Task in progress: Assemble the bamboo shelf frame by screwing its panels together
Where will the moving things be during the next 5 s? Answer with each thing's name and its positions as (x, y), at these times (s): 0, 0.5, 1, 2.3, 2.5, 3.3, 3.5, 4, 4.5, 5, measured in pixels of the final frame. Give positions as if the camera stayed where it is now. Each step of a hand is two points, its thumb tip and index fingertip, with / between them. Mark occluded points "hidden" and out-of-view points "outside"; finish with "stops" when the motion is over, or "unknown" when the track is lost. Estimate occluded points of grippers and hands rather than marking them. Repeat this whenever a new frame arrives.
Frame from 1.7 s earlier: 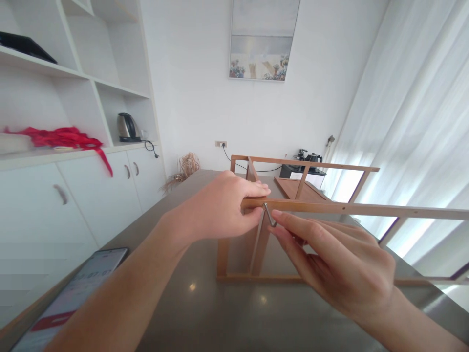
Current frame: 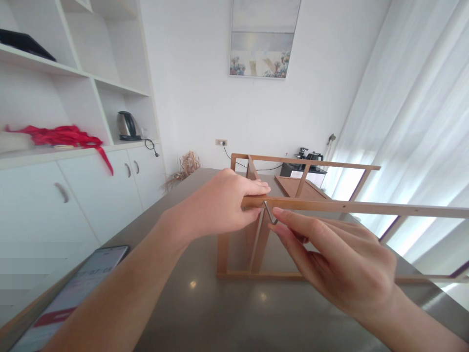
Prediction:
ladder-shaped bamboo side frame: (358, 241) (358, 241) (358, 240) (366, 242) (368, 244) (366, 243) (365, 242) (357, 241) (362, 242) (364, 244)
left hand: (259, 209)/(272, 205) (259, 209)/(271, 205) (262, 208)/(268, 206) (260, 208)/(276, 199) (259, 209)/(279, 198) (258, 205)/(277, 194) (258, 206)/(276, 194) (256, 206)/(274, 205) stops

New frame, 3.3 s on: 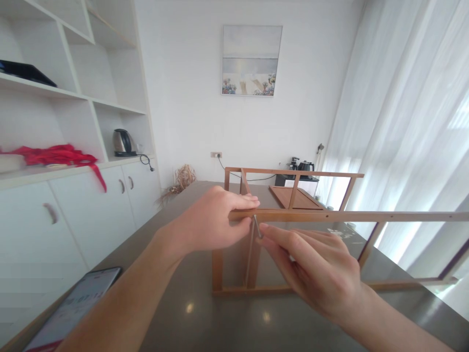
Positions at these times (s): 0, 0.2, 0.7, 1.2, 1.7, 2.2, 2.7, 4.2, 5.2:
left hand: (247, 219)/(265, 207) (247, 220)/(264, 208) (245, 220)/(262, 218) (246, 220)/(260, 221) (247, 219)/(260, 221) (247, 219)/(262, 210) (246, 219)/(263, 210) (248, 220)/(261, 220) (248, 220)/(264, 212)

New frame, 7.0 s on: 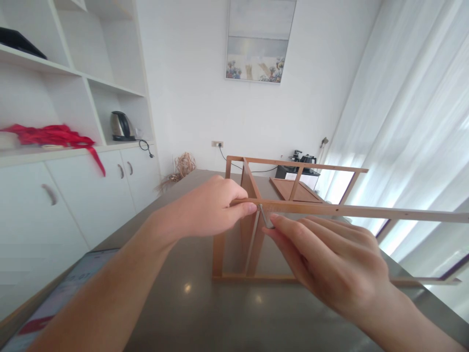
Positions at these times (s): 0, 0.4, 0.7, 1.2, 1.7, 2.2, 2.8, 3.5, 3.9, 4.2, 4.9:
right hand: (278, 234)/(278, 228) (280, 233)/(276, 227) (292, 229)/(288, 234) (279, 227)/(290, 238) (277, 231)/(294, 247) (279, 233)/(293, 250) (272, 233)/(297, 254) stops

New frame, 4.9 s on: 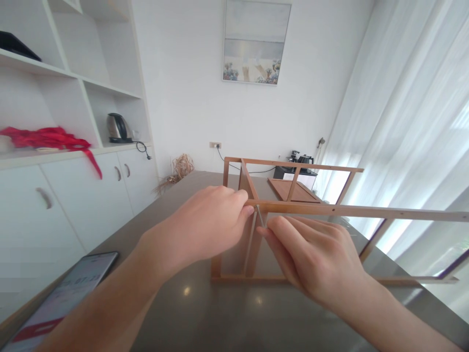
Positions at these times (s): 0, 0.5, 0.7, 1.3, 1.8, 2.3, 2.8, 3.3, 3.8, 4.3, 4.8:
right hand: (267, 231)/(291, 253) (267, 229)/(288, 249) (267, 230)/(290, 250) (265, 230)/(289, 251) (267, 231)/(286, 250) (266, 235)/(281, 248) (265, 234)/(285, 252) (265, 235)/(289, 256) (265, 236)/(280, 250) (265, 236)/(284, 255) (266, 236)/(284, 255)

